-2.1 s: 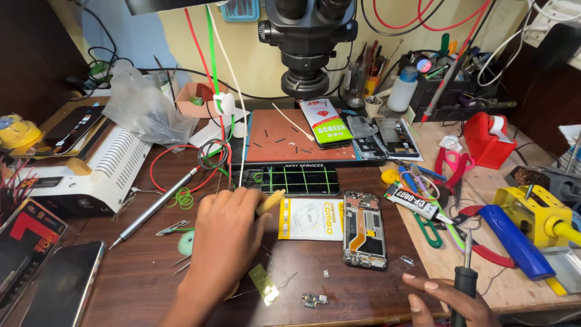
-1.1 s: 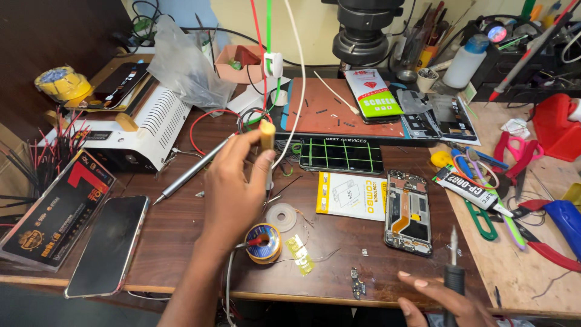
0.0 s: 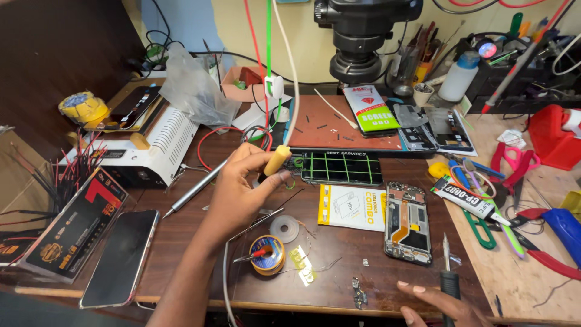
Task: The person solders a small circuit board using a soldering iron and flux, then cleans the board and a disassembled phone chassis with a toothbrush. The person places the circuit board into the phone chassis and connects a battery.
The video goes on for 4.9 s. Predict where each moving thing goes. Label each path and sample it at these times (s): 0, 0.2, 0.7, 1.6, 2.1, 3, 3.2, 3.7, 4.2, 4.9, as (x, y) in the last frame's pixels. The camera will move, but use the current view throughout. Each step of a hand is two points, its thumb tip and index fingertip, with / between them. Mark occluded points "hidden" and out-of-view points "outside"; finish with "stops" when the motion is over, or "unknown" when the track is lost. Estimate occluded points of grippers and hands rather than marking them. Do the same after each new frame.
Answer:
yellow flux syringe: (275, 163) (298, 176) (334, 279) outside outside outside outside outside outside outside
soldering iron: (449, 286) (458, 290) (474, 308) outside outside outside outside outside outside outside
left hand: (289, 178)/(287, 156) (308, 191)/(303, 168) (314, 255)/(323, 241) outside (357, 313)/(338, 273) (346, 301)/(345, 279) (348, 302)/(347, 279) (350, 304)/(348, 280) (351, 305)/(348, 281) (354, 312)/(350, 286)
right hand: (408, 310)/(419, 286) (417, 307)/(435, 290) (476, 313)/(455, 298) outside outside outside outside outside outside outside

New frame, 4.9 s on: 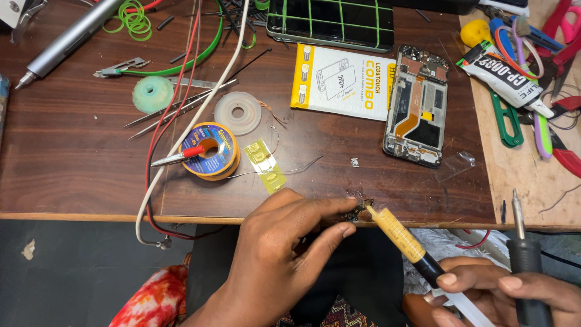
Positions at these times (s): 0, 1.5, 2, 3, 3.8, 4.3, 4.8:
yellow flux syringe: (429, 269) (421, 279) (428, 277) (486, 192) (482, 160) stops
soldering iron: (527, 271) (533, 289) (534, 282) (515, 272) (492, 256) (459, 199) (448, 200)
small circuit board: (359, 210) (359, 214) (361, 215) (351, 214) (283, 219) (304, 197) (304, 191)
left hand: (349, 232)/(347, 200) (345, 234)/(346, 206) (342, 236)/(346, 211) (337, 230)/(338, 199) (269, 211)/(290, 192) (295, 189)/(305, 171) (296, 186)/(303, 167)
right hand: (487, 287)/(456, 286) (501, 324)/(483, 305) (501, 282)/(452, 292) (454, 231)/(514, 231) (447, 231)/(461, 203) (421, 186)/(414, 170) (393, 188)/(394, 164)

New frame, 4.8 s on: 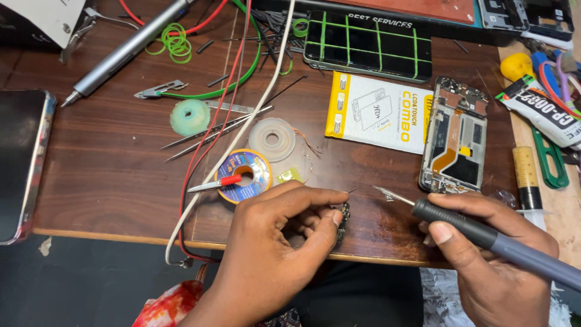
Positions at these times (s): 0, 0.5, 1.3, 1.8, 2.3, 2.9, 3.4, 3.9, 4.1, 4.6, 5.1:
soldering iron: (495, 243) (466, 242) (463, 243) (530, 281) (505, 317) (472, 322) (468, 322) (465, 325) (464, 326) outside (453, 324)
small circuit board: (342, 223) (340, 217) (340, 217) (346, 221) (370, 222) (372, 225) (369, 226) (367, 229) stops
left hand: (335, 218)/(341, 198) (335, 214)/(339, 195) (335, 214)/(339, 195) (341, 216)/(345, 196) (360, 215)/(368, 195) (367, 225)/(366, 203) (365, 229)/(364, 207) (361, 229)/(360, 208) (360, 230)/(359, 209) (359, 229)/(357, 205) (357, 229)/(355, 206)
right hand: (432, 223)/(433, 197) (412, 230)/(419, 202) (407, 230)/(414, 202) (473, 256)/(478, 228) (465, 299)/(472, 270) (428, 293)/(438, 263) (419, 296)/(433, 261) (416, 294)/(433, 265) (412, 296)/(429, 265) (416, 296)/(428, 267) (413, 292)/(426, 268)

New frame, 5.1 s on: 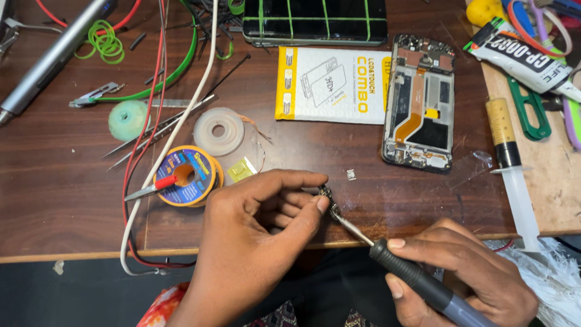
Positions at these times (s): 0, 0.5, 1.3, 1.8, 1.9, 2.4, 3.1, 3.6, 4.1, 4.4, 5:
soldering iron: (434, 292) (474, 292) (449, 296) (441, 292) (440, 292) (435, 291) (429, 288) (464, 288) (460, 288) (445, 282) (446, 281)
small circuit board: (330, 203) (337, 213) stops
left hand: (322, 207)/(321, 182) (318, 212)/(324, 187) (325, 218)/(328, 186) (324, 218)/(328, 189) (326, 218)/(327, 189) (324, 217)/(326, 188) (322, 212)/(322, 186) (315, 211)/(321, 186) (319, 213)/(323, 185) stops
right hand: (393, 264)/(403, 237) (448, 303)/(446, 261) (457, 299)/(435, 262) (427, 297)/(423, 253) (425, 309)/(417, 261) (418, 298)/(418, 255) (410, 293)/(418, 255) (460, 304)/(456, 257) (450, 300)/(441, 256) (438, 296)/(431, 253) (428, 285)/(424, 250)

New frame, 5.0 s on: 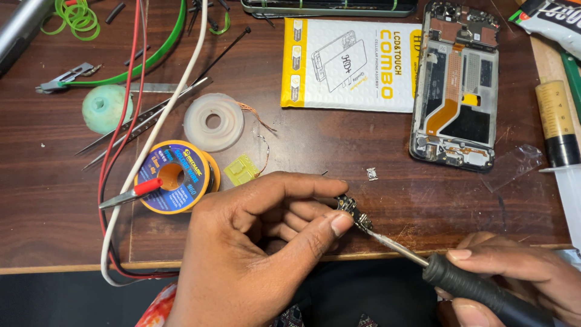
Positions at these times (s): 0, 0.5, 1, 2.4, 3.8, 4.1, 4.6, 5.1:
soldering iron: (477, 291) (478, 291) (499, 277) (476, 222) (528, 255) (551, 287) (505, 292) (497, 291)
small circuit board: (354, 213) (353, 214) (288, 206) (317, 170) (325, 183) (368, 208) stops
left hand: (337, 222)/(337, 185) (336, 222)/(337, 188) (265, 207)/(255, 175) (299, 175)/(294, 147) (308, 189)/(297, 157) (355, 212)/(352, 182) stops
right hand: (454, 293)/(450, 254) (458, 295)/(454, 254) (484, 283)/(483, 241) (416, 222)/(422, 189) (453, 231)/(457, 194) (503, 290)/(499, 239) (475, 294)/(481, 250) (464, 294)/(467, 243)

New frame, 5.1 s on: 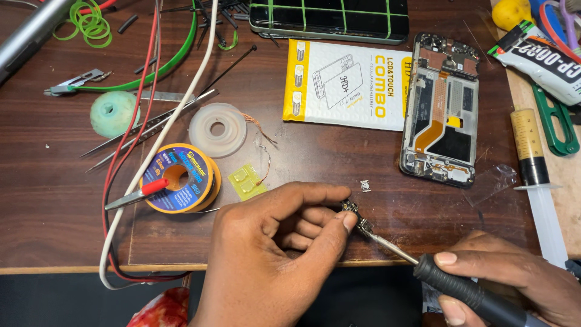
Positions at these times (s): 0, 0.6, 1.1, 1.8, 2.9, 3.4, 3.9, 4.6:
soldering iron: (472, 295) (470, 300) (466, 296) (470, 298) (492, 303) (477, 309) (475, 309) (517, 296)
small circuit board: (358, 218) (356, 220) (356, 221) (356, 223) (358, 224) (358, 225) (357, 227) (362, 237)
left hand: (345, 222)/(346, 193) (343, 222)/(344, 196) (346, 224)/(345, 195) (344, 225)/(343, 199) (339, 227)/(343, 198) (339, 225)/(343, 196) (338, 228)/(346, 196) (346, 236)/(354, 204)
right hand: (443, 300)/(446, 251) (461, 305)/(457, 260) (437, 292)/(439, 256) (442, 296)/(447, 259) (463, 309)/(467, 269) (453, 312)/(443, 290) (453, 315)/(439, 288) (495, 303)/(487, 258)

